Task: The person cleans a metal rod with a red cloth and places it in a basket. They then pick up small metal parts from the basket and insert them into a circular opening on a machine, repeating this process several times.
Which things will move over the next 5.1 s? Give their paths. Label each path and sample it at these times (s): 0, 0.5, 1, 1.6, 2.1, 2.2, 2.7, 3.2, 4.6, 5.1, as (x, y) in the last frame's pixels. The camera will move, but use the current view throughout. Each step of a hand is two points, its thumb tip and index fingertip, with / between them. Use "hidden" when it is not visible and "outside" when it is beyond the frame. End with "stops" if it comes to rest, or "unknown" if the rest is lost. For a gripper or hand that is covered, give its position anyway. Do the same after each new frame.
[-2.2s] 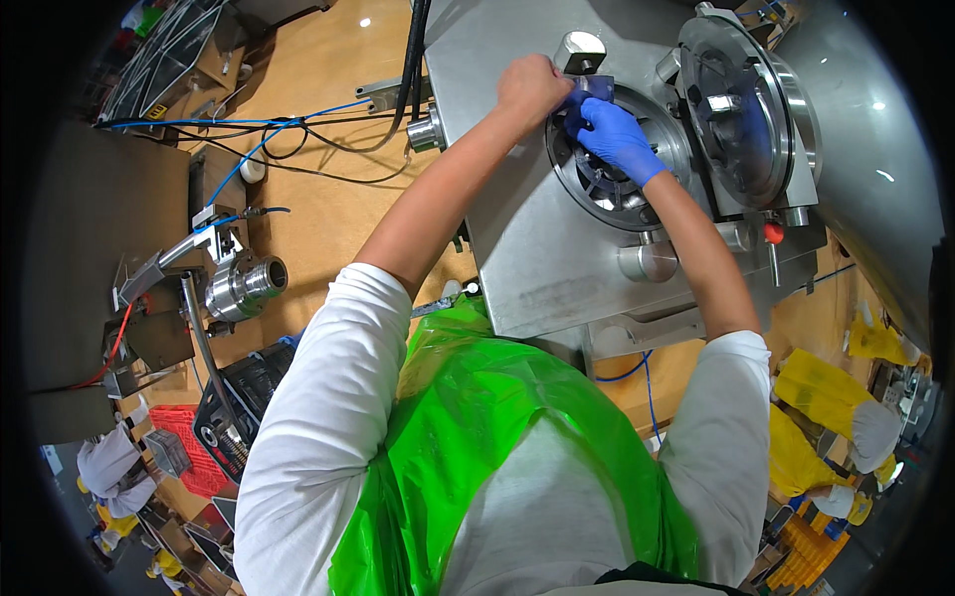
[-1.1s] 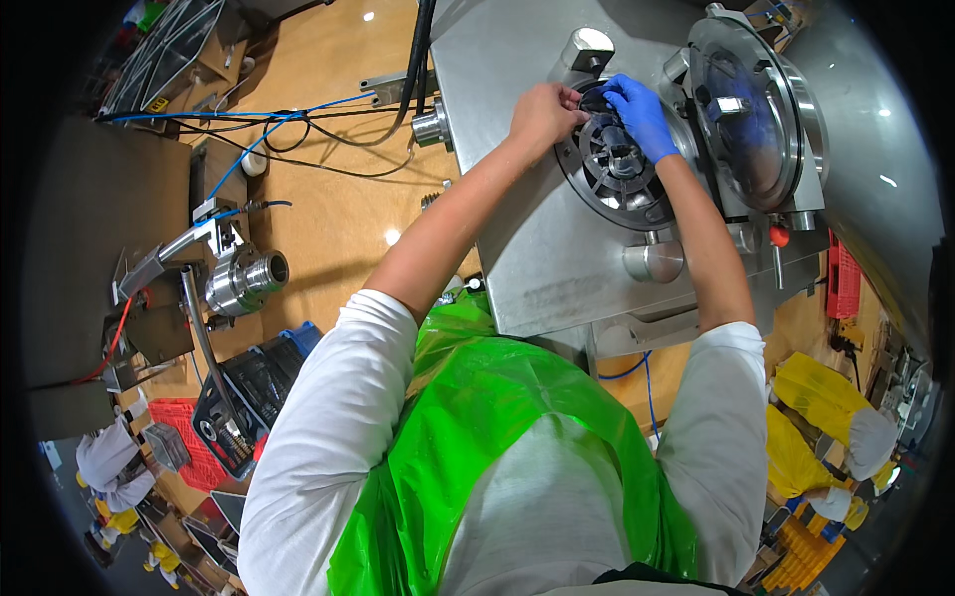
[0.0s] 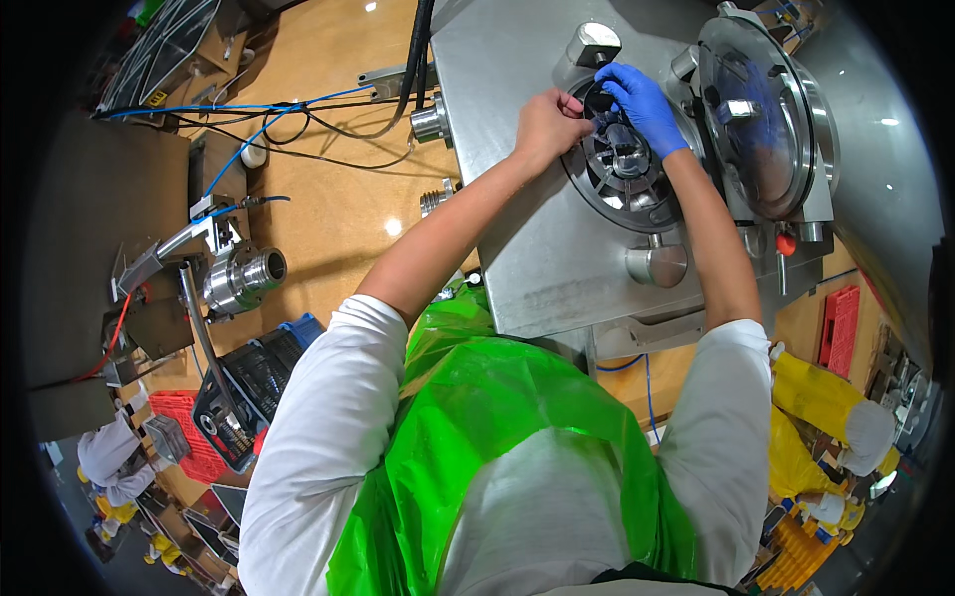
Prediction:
small dark metal part: (597, 98) (596, 101) (598, 102) (599, 98) (601, 100) (599, 100) (592, 105) (589, 113) hidden (580, 123)
left hand: (590, 126)/(576, 113) (587, 135)/(567, 116) (595, 137)/(578, 110) (587, 115)/(576, 101) (592, 121)/(579, 109) (589, 123)/(575, 113) (588, 135)/(558, 101) (581, 133)/(556, 95) (519, 123)/(503, 113) unknown
right hand: (606, 84)/(601, 78) (602, 89)/(600, 82) (607, 91)/(605, 83) (606, 91)/(607, 84) (612, 93)/(609, 84) (610, 93)/(607, 84) (602, 97)/(599, 85) (610, 114)/(592, 94) (585, 134)/(591, 137) (592, 121)/(582, 114)

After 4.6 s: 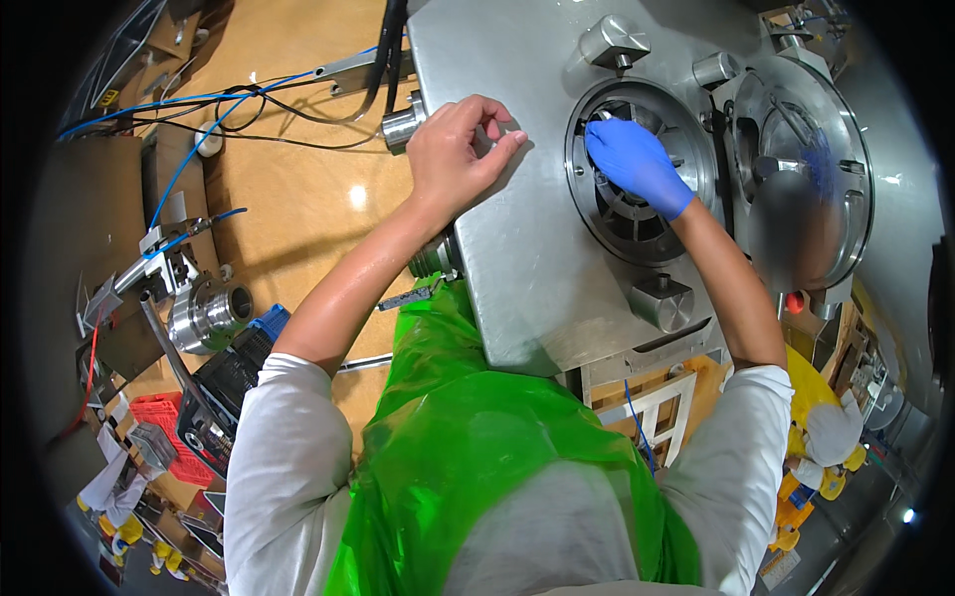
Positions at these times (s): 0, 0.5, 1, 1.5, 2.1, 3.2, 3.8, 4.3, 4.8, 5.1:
small dark metal part: hidden (587, 128) (600, 121) (580, 95) (566, 62) (614, 73) (602, 101) (607, 105) stops
right hand: (590, 140)/(595, 142) (600, 128)/(589, 119) (626, 124)/(602, 112) (600, 96)/(600, 69) (580, 70)/(595, 68) (629, 78)/(626, 59) (611, 97)/(605, 85) (628, 104)/(606, 85) stops

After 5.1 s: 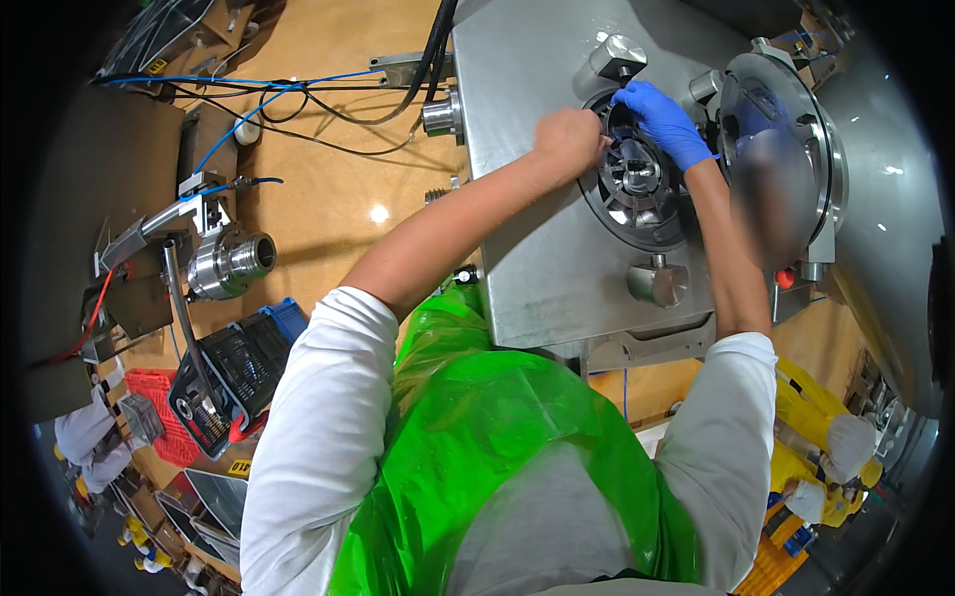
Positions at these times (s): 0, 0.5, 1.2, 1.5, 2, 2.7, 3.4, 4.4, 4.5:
small dark metal part: (616, 115) (610, 116) (615, 116) (609, 132) (593, 139) (594, 139) (620, 137) hidden hidden
left hand: (604, 140)/(586, 147) (601, 153)/(576, 146) (574, 123)/(550, 109) (529, 123)/(511, 111) (531, 135)/(518, 134) stops
right hand: (638, 114)/(617, 96) (617, 113)/(608, 99) (632, 137)/(612, 109) (613, 143)/(610, 130) (592, 152)/(607, 158) (594, 145)/(599, 143) (628, 150)/(614, 125) (622, 164)/(622, 155) (620, 167)/(620, 157)

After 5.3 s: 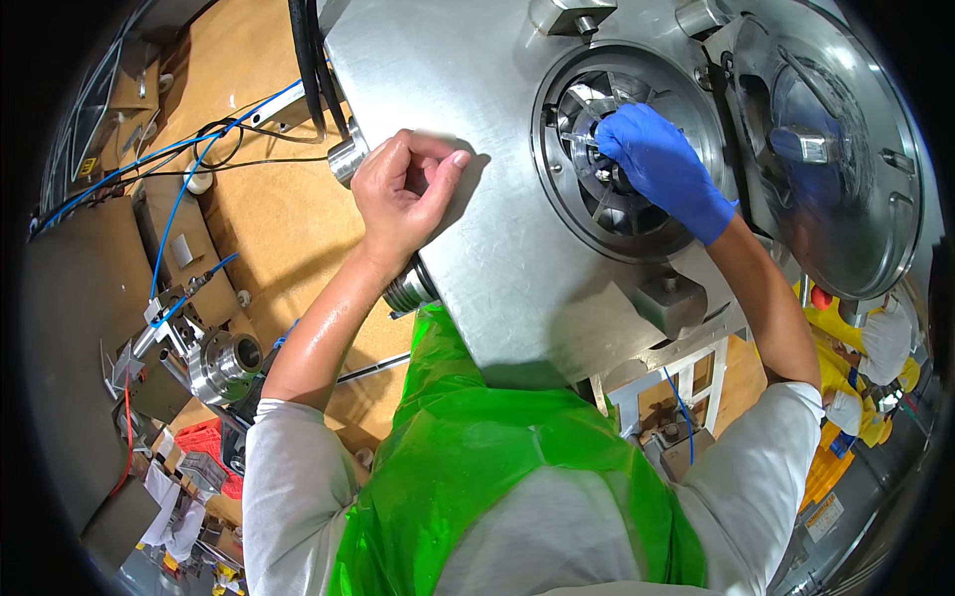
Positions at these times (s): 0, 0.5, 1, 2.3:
small dark metal part: hidden hidden (630, 156) (676, 151)
left hand: (462, 156)/(443, 160) (457, 162)/(438, 169) (448, 168)/(431, 173) (455, 130)/(439, 134)
right hand: (614, 142)/(609, 139) (608, 151)/(612, 141) (637, 171)/(633, 143) (670, 167)/(669, 135)

